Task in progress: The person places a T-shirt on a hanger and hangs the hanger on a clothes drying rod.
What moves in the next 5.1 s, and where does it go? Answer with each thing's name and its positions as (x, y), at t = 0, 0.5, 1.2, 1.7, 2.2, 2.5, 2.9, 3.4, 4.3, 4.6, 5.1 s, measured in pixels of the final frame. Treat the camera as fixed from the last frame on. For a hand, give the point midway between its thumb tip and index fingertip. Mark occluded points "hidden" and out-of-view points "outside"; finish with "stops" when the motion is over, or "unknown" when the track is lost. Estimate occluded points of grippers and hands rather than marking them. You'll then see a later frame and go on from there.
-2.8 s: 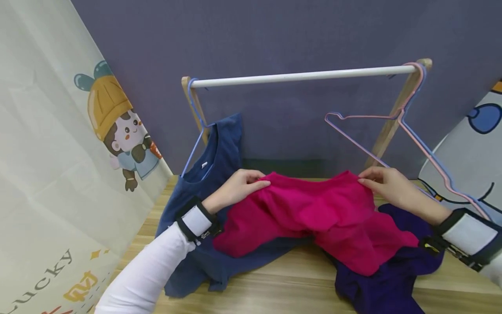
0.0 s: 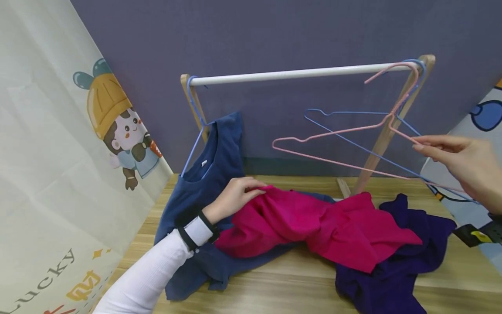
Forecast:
magenta T-shirt: (316, 225) (316, 226) (317, 226) (318, 226) (318, 226) (320, 224) (320, 223) (318, 215) stops
pink hanger: (384, 150) (379, 168) (379, 174) (359, 184) (338, 188) (324, 191) (310, 187) (303, 178) (296, 171) (294, 171) (289, 176)
left hand: (268, 191) (264, 191) (266, 197) (273, 200) (278, 196) (286, 193) (298, 182) (299, 164) (290, 161) (288, 160) (284, 166)
right hand: (422, 141) (418, 157) (422, 167) (396, 176) (371, 183) (358, 187) (344, 183) (336, 171) (340, 202) (329, 185) (329, 200)

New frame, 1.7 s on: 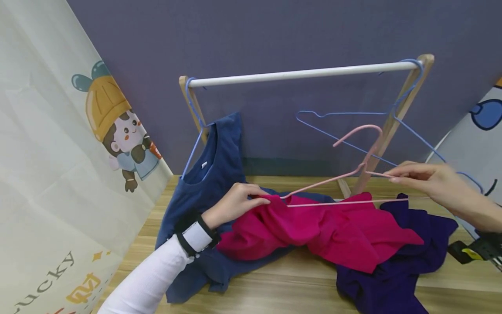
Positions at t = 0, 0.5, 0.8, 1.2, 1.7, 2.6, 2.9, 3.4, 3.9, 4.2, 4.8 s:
magenta T-shirt: (318, 227) (318, 228) (319, 225) (320, 224) (317, 216) stops
pink hanger: (359, 185) (338, 189) (323, 191) (310, 188) (302, 178) (295, 172) (293, 172) (289, 177) (280, 176) (276, 177) (266, 181)
left hand: (272, 201) (278, 197) (285, 194) (297, 183) (299, 165) (290, 162) (287, 161) (283, 167) (276, 169) (273, 172) (263, 180)
right hand: (396, 176) (371, 184) (357, 188) (344, 184) (336, 171) (340, 203) (329, 186) (329, 200) (359, 200) (370, 198) (383, 190)

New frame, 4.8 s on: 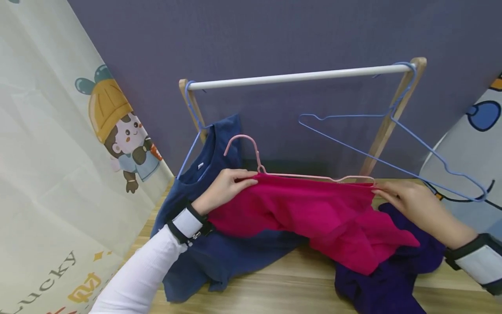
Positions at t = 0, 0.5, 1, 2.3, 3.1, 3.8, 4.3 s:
magenta T-shirt: (314, 212) (313, 206) (317, 216) (319, 243) (308, 236) (296, 220) (290, 202)
pink hanger: (264, 181) (266, 180) (282, 183) (293, 202) (286, 192) (263, 160) (252, 119)
left hand: (261, 180) (264, 180) (277, 181) (288, 191) (275, 176) (246, 157) (245, 176)
right hand: (379, 190) (367, 171) (340, 178) (332, 243) (309, 243) (284, 211) (266, 163)

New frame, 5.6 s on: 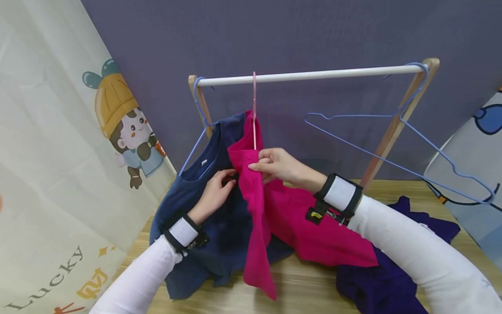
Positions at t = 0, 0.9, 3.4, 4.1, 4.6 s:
magenta T-shirt: (282, 209) (285, 215) (285, 200) (276, 195) (266, 188)
dark purple T-shirt: (390, 270) (390, 270) (396, 251) (375, 245) (378, 230)
left hand: (237, 176) (235, 167) (362, 236) (324, 223) (312, 214)
right hand: (256, 168) (287, 177) (381, 265) (382, 226) (394, 203)

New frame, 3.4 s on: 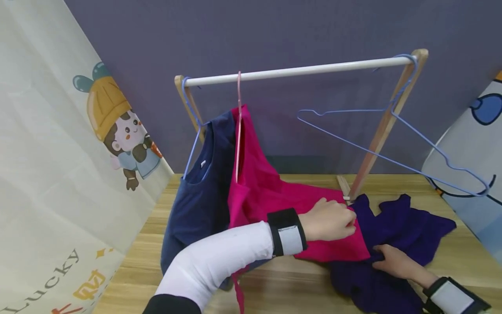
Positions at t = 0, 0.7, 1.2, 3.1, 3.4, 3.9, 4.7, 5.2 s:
magenta T-shirt: (271, 199) (258, 195) (241, 189) stops
dark purple T-shirt: (390, 247) (366, 242) (367, 226) (339, 205) (334, 211) (322, 214) (320, 210) (326, 209)
left hand: (354, 232) (317, 221) (305, 211) (292, 177) (295, 180) (291, 183) (284, 180) (283, 182)
right hand: (377, 260) (376, 222) (385, 199) unknown

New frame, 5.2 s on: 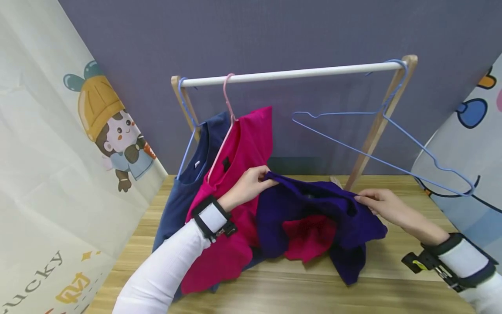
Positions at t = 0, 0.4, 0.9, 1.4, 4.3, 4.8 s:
dark purple T-shirt: (322, 209) (325, 207) (324, 217) (322, 228) (317, 231) (316, 231)
light blue hanger: (381, 140) (381, 140) (381, 140) (381, 140) hidden (411, 193)
left hand: (279, 183) (281, 185) (293, 188) (297, 193) (291, 192) (287, 189)
right hand: (359, 201) (368, 202) (366, 201) (426, 132) unknown

